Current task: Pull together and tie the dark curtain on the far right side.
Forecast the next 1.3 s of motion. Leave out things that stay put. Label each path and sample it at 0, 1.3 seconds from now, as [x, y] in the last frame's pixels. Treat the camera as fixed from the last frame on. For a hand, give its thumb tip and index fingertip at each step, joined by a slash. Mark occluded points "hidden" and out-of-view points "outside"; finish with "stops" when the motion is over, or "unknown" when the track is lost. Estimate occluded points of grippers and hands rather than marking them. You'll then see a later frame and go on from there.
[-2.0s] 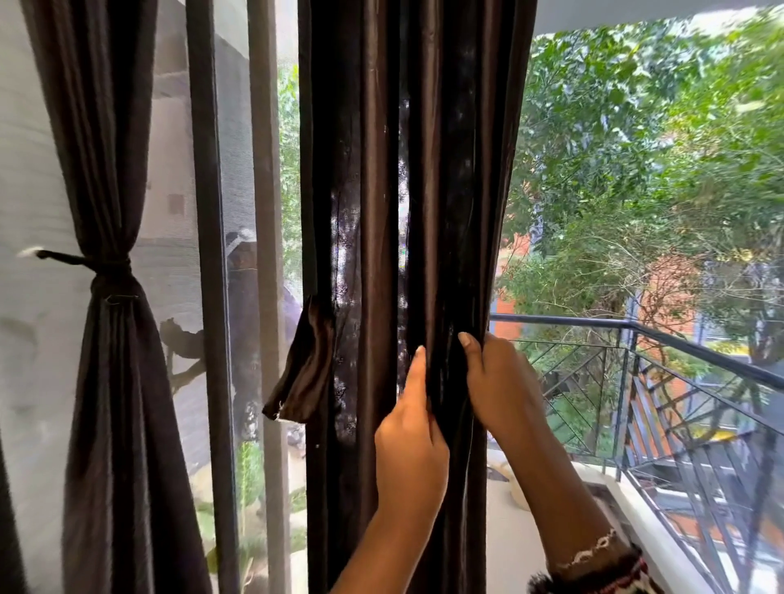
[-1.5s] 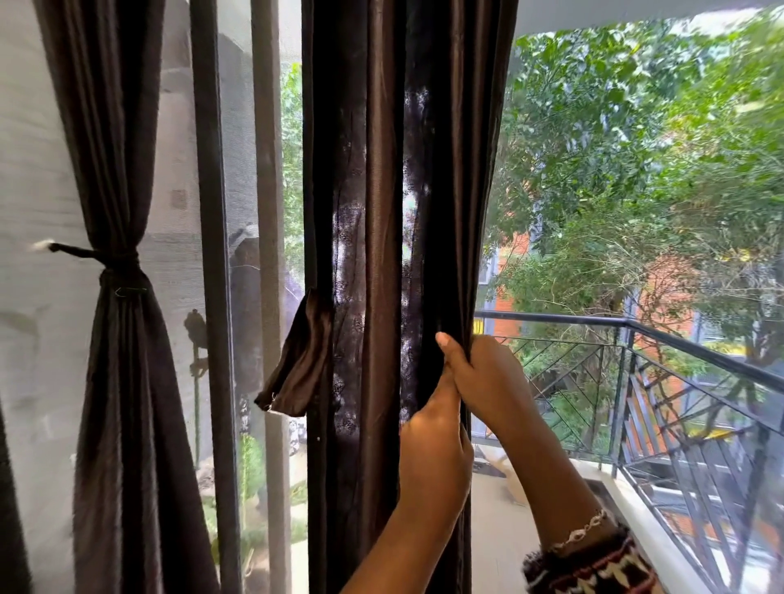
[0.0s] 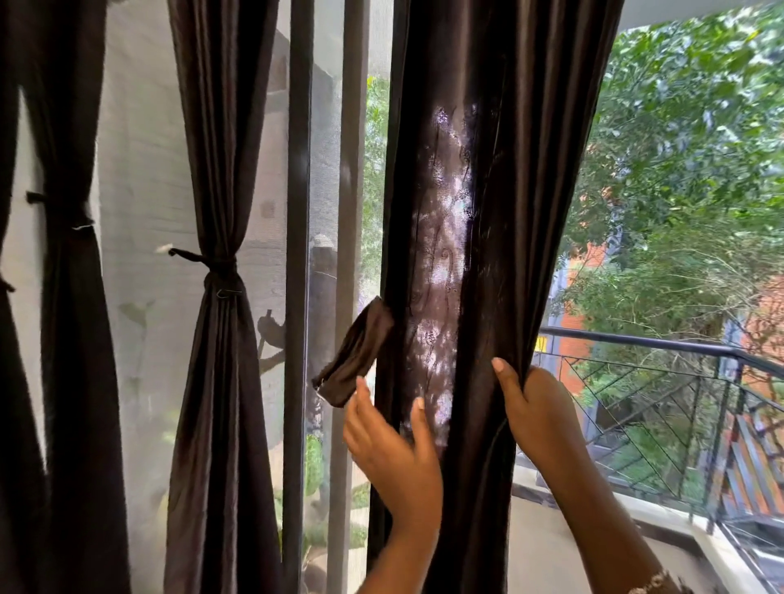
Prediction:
dark fabric tie-back strap: [355, 353] [372, 328]
left hand: [420, 394]/[367, 376] [418, 317]/[420, 308]
right hand: [496, 357]/[508, 394] [458, 337]/[460, 343]

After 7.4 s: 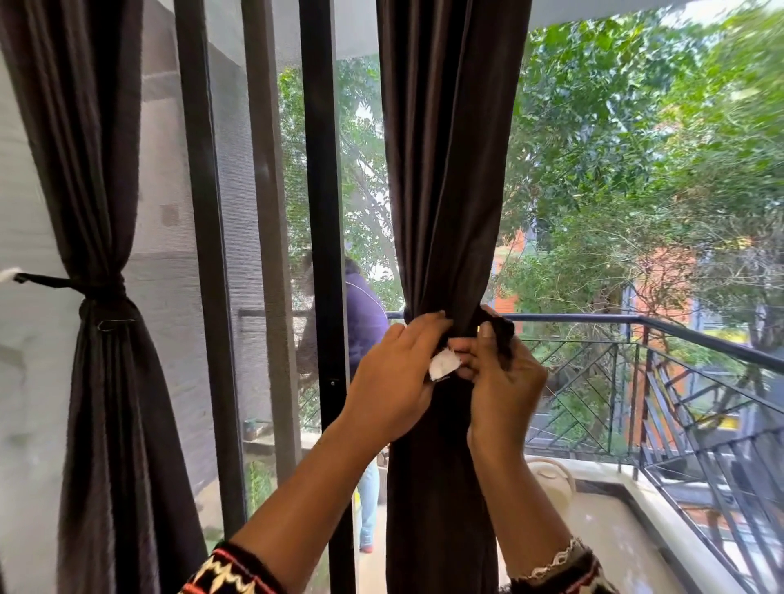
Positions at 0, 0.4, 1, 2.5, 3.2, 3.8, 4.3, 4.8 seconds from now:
dark brown curtain: [443, 288] [439, 284] [440, 269] [404, 245] [403, 266] [402, 294] stops
dark fabric tie-back strap: [463, 333] [456, 327] [444, 338] [391, 304] [390, 332] [394, 335] [405, 334] [408, 329]
right hand: [468, 341]/[446, 340] [461, 351]/[448, 339] [467, 352]/[452, 311] [395, 285]/[403, 280] [394, 361]/[409, 336] [410, 392]/[400, 384] [418, 339]/[424, 344] [458, 338]/[461, 341]

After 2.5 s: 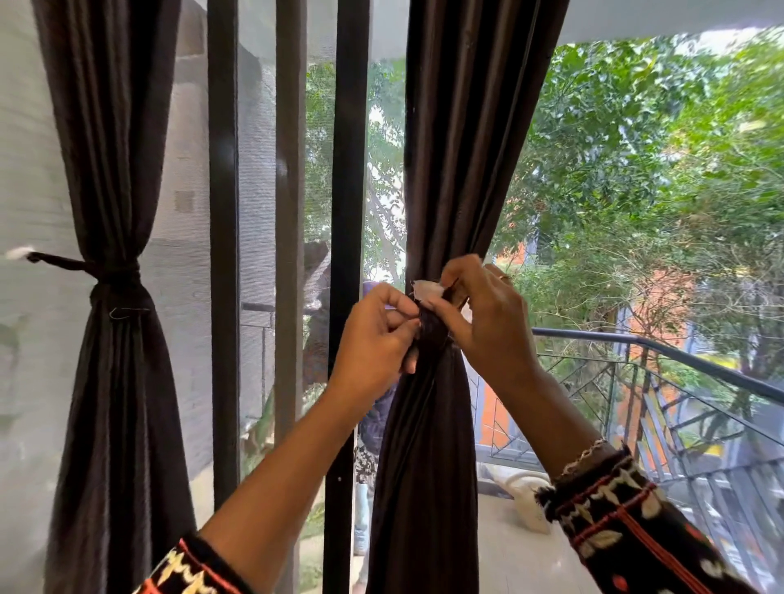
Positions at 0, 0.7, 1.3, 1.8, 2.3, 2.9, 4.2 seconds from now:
dark brown curtain: [443, 251] [436, 272] [432, 301] [443, 300] [439, 305] [453, 313] [453, 313]
dark fabric tie-back strap: [431, 312] [423, 341] [425, 344] [440, 344] [443, 339] [450, 342] [450, 342]
left hand: [406, 320]/[409, 316] [402, 323]/[419, 318] [388, 332]/[424, 329] [408, 346]/[434, 344] [389, 334]/[410, 322] [444, 428]/[424, 390] outside
right hand: [431, 292]/[439, 287] [420, 370]/[435, 345] [435, 404]/[428, 396] [449, 350]/[455, 355] [487, 351]/[491, 354] [486, 416]/[488, 399] outside

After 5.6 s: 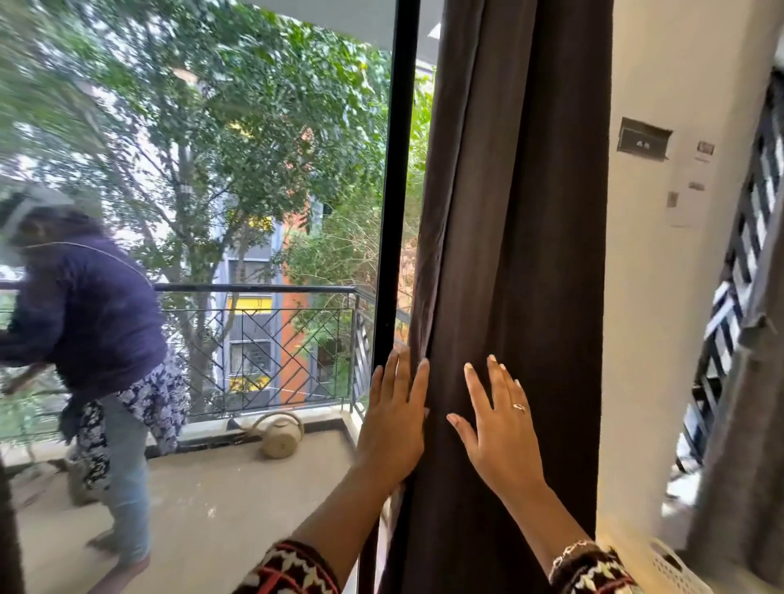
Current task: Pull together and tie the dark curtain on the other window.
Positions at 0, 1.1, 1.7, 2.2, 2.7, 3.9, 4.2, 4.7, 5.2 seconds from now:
dark brown curtain: [514, 294] [520, 151] [423, 72] outside outside [284, 46] [264, 54] [236, 27] [252, 25]
left hand: [423, 412]/[421, 360] [425, 140]/[431, 103] [269, 40]/[262, 10] outside outside outside outside outside outside
right hand: [454, 404]/[473, 366] [453, 173]/[473, 129] [431, 36]/outside outside outside outside outside outside outside

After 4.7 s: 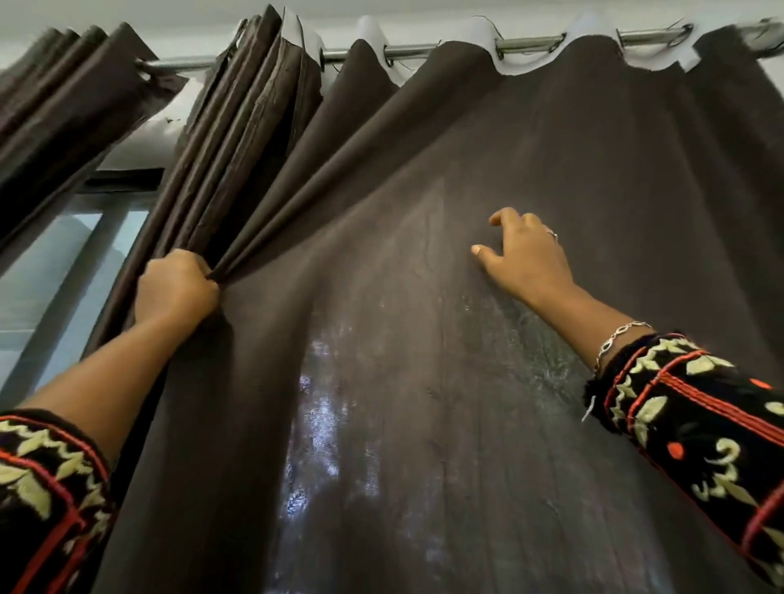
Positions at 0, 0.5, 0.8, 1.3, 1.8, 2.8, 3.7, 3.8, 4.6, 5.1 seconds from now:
dark brown curtain: [453, 331] [469, 326] [457, 325] [409, 327] [490, 322] [409, 338] [436, 333] [426, 338] [451, 390] [444, 476]
left hand: [209, 279]/[204, 274] [321, 311]/[282, 314] [316, 325]/[277, 321] [328, 326]/[296, 330] [372, 309]/[333, 344] [286, 353]/[291, 345] [289, 353]/[287, 336] [291, 352]/[289, 336] [357, 332]/[328, 299] [585, 544]/[523, 478]
right hand: [476, 243]/[495, 217] [495, 246]/[541, 233] [513, 253]/[516, 248] [374, 242]/[372, 237] [494, 213]/[512, 213] [415, 257]/[413, 250] [555, 243]/[560, 231] [522, 237]/[521, 223] [588, 274]/[564, 257] [648, 391]/[627, 352]

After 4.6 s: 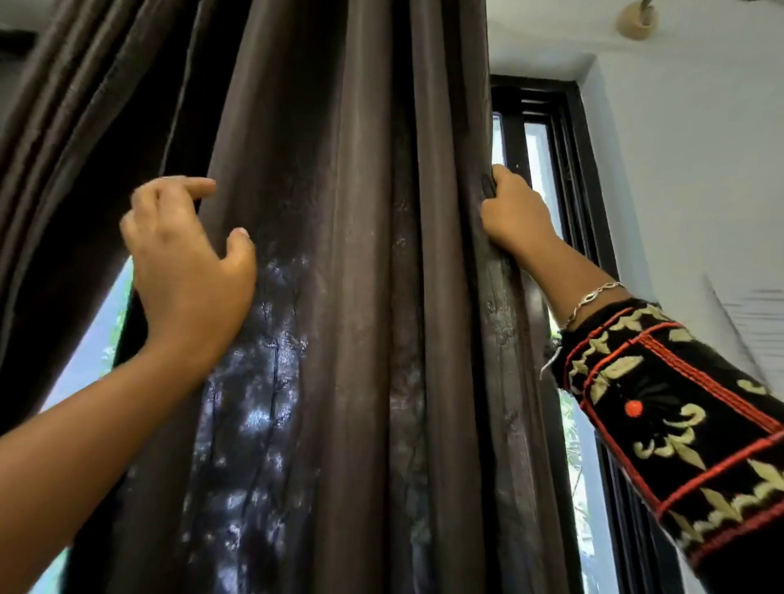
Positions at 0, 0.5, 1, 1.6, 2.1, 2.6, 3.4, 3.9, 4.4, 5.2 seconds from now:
dark brown curtain: [355, 306] [323, 377] [327, 490] [301, 530] [293, 533] [265, 540] [236, 563] [188, 585] outside outside
left hand: [233, 229]/[204, 192] [427, 431]/[386, 378] outside/[402, 533] outside/[427, 570] outside/[293, 580] outside/[387, 567] outside outside outside outside
right hand: [495, 199]/[480, 181] [522, 312]/[515, 278] [480, 483]/[476, 489] [419, 495]/[420, 484] [431, 495]/[429, 484] [389, 493]/[393, 541] outside outside outside outside

